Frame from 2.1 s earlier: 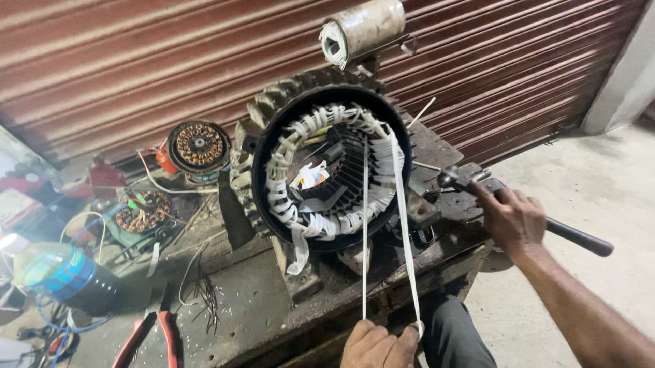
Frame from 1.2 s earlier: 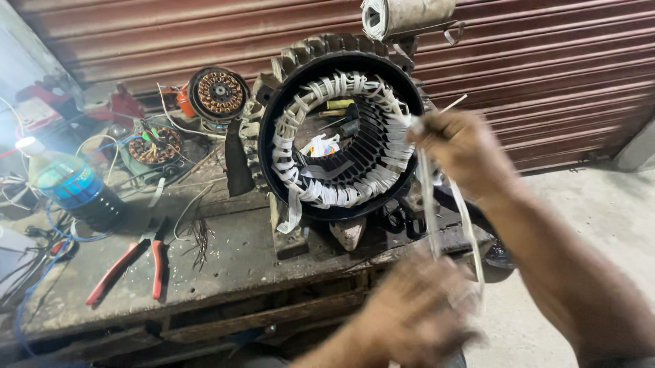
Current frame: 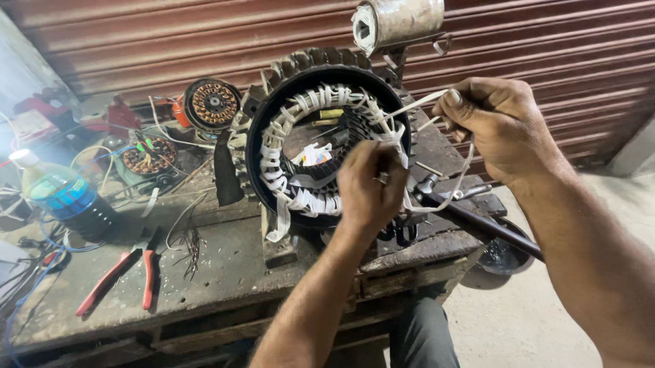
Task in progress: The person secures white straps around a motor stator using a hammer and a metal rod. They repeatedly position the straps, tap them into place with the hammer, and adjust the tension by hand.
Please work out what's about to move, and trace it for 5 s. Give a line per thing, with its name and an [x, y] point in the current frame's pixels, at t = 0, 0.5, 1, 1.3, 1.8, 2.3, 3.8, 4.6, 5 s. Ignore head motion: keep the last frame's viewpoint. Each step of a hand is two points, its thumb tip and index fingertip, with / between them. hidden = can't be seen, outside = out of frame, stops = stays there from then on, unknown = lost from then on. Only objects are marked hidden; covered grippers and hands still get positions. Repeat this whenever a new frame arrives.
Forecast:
ball-peen hammer: [479, 224] [479, 224] [479, 224] [479, 224] [479, 224] [479, 224] [479, 224] [492, 241] [467, 204]
long white binding strap: [448, 202] [437, 179] [396, 205] [398, 159] [397, 157] [397, 169] [392, 246] [341, 241] [338, 237]
left hand: [389, 147]/[388, 156] [389, 163]/[378, 175] [411, 291]/[393, 269] [361, 149]/[346, 149] [368, 177]/[376, 178] [371, 144]/[370, 156] [366, 209]/[389, 197] [330, 200]/[331, 206] [305, 196]/[307, 197]
right hand: [446, 100]/[440, 108] [434, 96]/[429, 100] [442, 154]/[444, 153] [467, 140]/[468, 144] [455, 139]/[458, 143] [462, 129]/[462, 128] [413, 211]/[412, 217] [463, 209]/[471, 216] [448, 191]/[443, 174]

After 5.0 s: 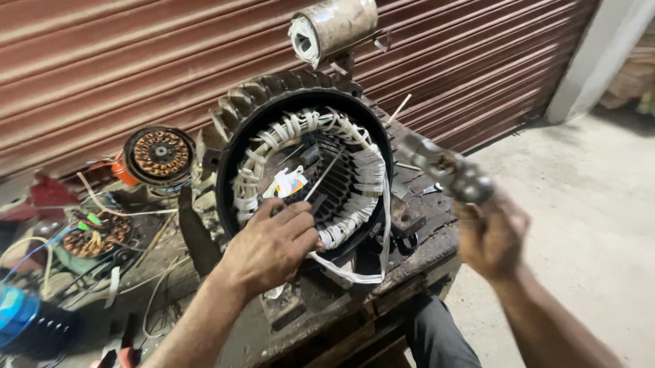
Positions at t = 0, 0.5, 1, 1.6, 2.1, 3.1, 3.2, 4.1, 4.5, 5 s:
ball-peen hammer: [487, 213] [426, 179] [429, 156] [440, 163] [427, 171] [421, 148] [407, 139] [393, 213] [429, 174] [449, 172]
long white binding strap: [353, 276] [339, 266] [332, 264] [324, 267] [318, 269] [316, 268] [315, 269] [360, 199] [371, 246] [373, 229]
left hand: [305, 240]/[306, 239] [305, 255]/[292, 250] [308, 255]/[284, 253] [304, 253]/[281, 250] [304, 258]/[280, 252] [304, 254]/[277, 254] [301, 255]/[277, 253] [422, 283]/[411, 283] [431, 275]/[421, 274] [414, 277]/[408, 267]
right hand: [458, 200]/[449, 184] [415, 175]/[412, 153] [422, 149]/[417, 115] [432, 160]/[428, 134] [420, 162]/[411, 149] [418, 137]/[416, 108] [407, 141]/[405, 106] [329, 259]/[353, 214] [363, 203]/[373, 182] [389, 181]/[365, 176]

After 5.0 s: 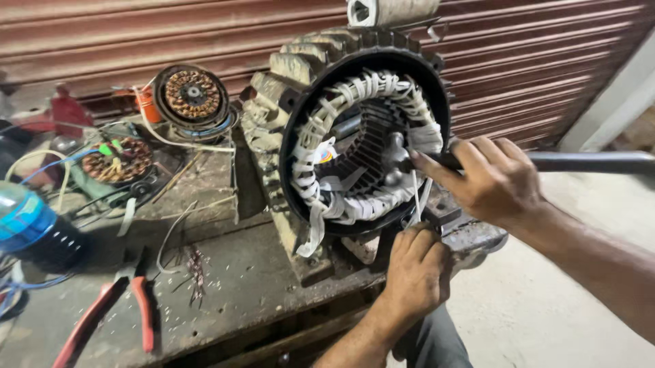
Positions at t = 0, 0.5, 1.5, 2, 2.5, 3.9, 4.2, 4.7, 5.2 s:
ball-peen hammer: [512, 163] [529, 215] [541, 219] stops
long white binding strap: [418, 206] [442, 203] [489, 241] [491, 240] [481, 225] [440, 262] [437, 256] [450, 254] [463, 251]
left hand: [450, 259]/[447, 248] [475, 282]/[473, 280] [410, 135]/[406, 125] [429, 133]/[425, 132] [420, 129]/[407, 147] outside/[480, 365] outside [410, 194]/[416, 175] [412, 190]/[419, 199]
right hand: [442, 162]/[421, 153] [483, 195]/[477, 178] [587, 84]/[538, 104] [589, 98]/[541, 112] [588, 106]/[536, 126] [469, 156]/[471, 145] [413, 191]/[443, 181] [473, 211]/[476, 201] [488, 174]/[508, 154]

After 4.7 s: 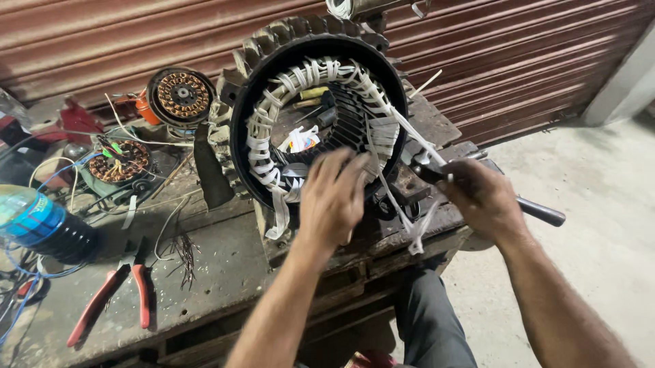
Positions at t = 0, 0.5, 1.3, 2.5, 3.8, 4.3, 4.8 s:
ball-peen hammer: [486, 193] [486, 193] [486, 193] [439, 146] [387, 126] [411, 174] [421, 135]
long white binding strap: [414, 233] [423, 228] [417, 217] [413, 225] [378, 154] [402, 136] [400, 122]
left hand: [365, 176]/[368, 157] [371, 173]/[380, 180] [401, 195]/[399, 199] [402, 201]/[396, 206] [463, 139]/[463, 143] [456, 139]/[457, 141] [454, 143]/[457, 144]
right hand: [443, 190]/[447, 180] [451, 151]/[472, 129] [361, 113]/[401, 42] [435, 144]/[441, 110] [393, 145]/[370, 118] [380, 162]/[381, 147] [385, 144]/[362, 135]

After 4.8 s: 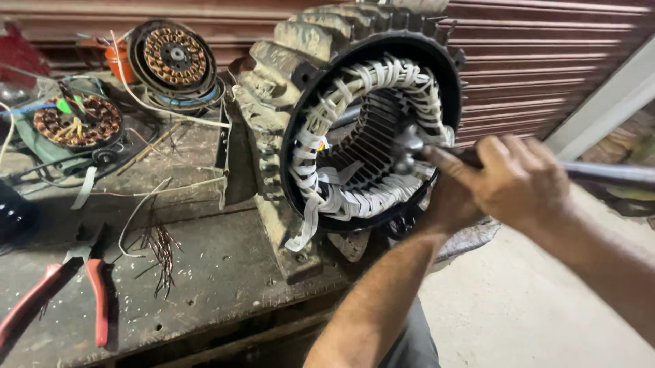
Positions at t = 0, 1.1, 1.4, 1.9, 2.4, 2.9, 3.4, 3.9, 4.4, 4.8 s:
ball-peen hammer: [517, 166] [539, 233] stops
long white binding strap: [446, 143] [474, 190] [480, 227] [491, 224] [522, 233] [514, 229] [512, 228] [445, 247] [440, 272] [427, 265]
left hand: [502, 176]/[503, 176] [502, 250]/[513, 247] [497, 253]/[506, 243] [417, 145]/[415, 131] [442, 144]/[438, 140] [427, 136]/[404, 153] [424, 175]/[431, 185] [458, 345]/[452, 279] outside/[449, 350] outside
right hand: [456, 166]/[434, 151] [490, 221]/[480, 199] [493, 170]/[488, 175] [545, 122]/[529, 131] [593, 130]/[578, 136] [591, 139]/[573, 146] [576, 140]/[563, 147] [544, 189]/[526, 190] [481, 194]/[473, 179] [450, 152]/[458, 141]

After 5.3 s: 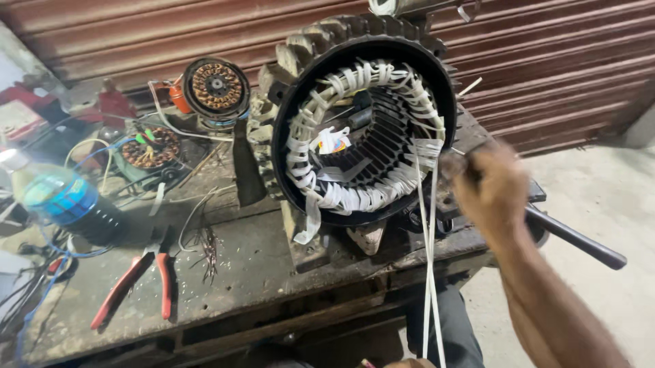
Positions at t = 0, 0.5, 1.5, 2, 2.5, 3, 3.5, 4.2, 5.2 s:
ball-peen hammer: [538, 218] [538, 218] [538, 188] [476, 178] [498, 177] [483, 179] [503, 182] [459, 135] [441, 216]
long white binding strap: [430, 261] [457, 241] [390, 229] [392, 227] [383, 228] [390, 229] [383, 218] [461, 147] hidden
left hand: [400, 342]/[404, 318] [423, 226]/[472, 201] [317, 179]/[350, 164] [317, 177]/[346, 158] [312, 173]/[339, 152] [310, 180]/[337, 155] [315, 150]/[334, 132] [528, 171]/[537, 171] [539, 175]/[551, 167]
right hand: [440, 161]/[446, 167] [474, 269]/[468, 268] [511, 198]/[537, 165] [471, 191]/[509, 150] [487, 179]/[520, 136] [481, 178]/[498, 133] [500, 179]/[512, 133] [447, 148]/[403, 134] [396, 217]/[410, 187]

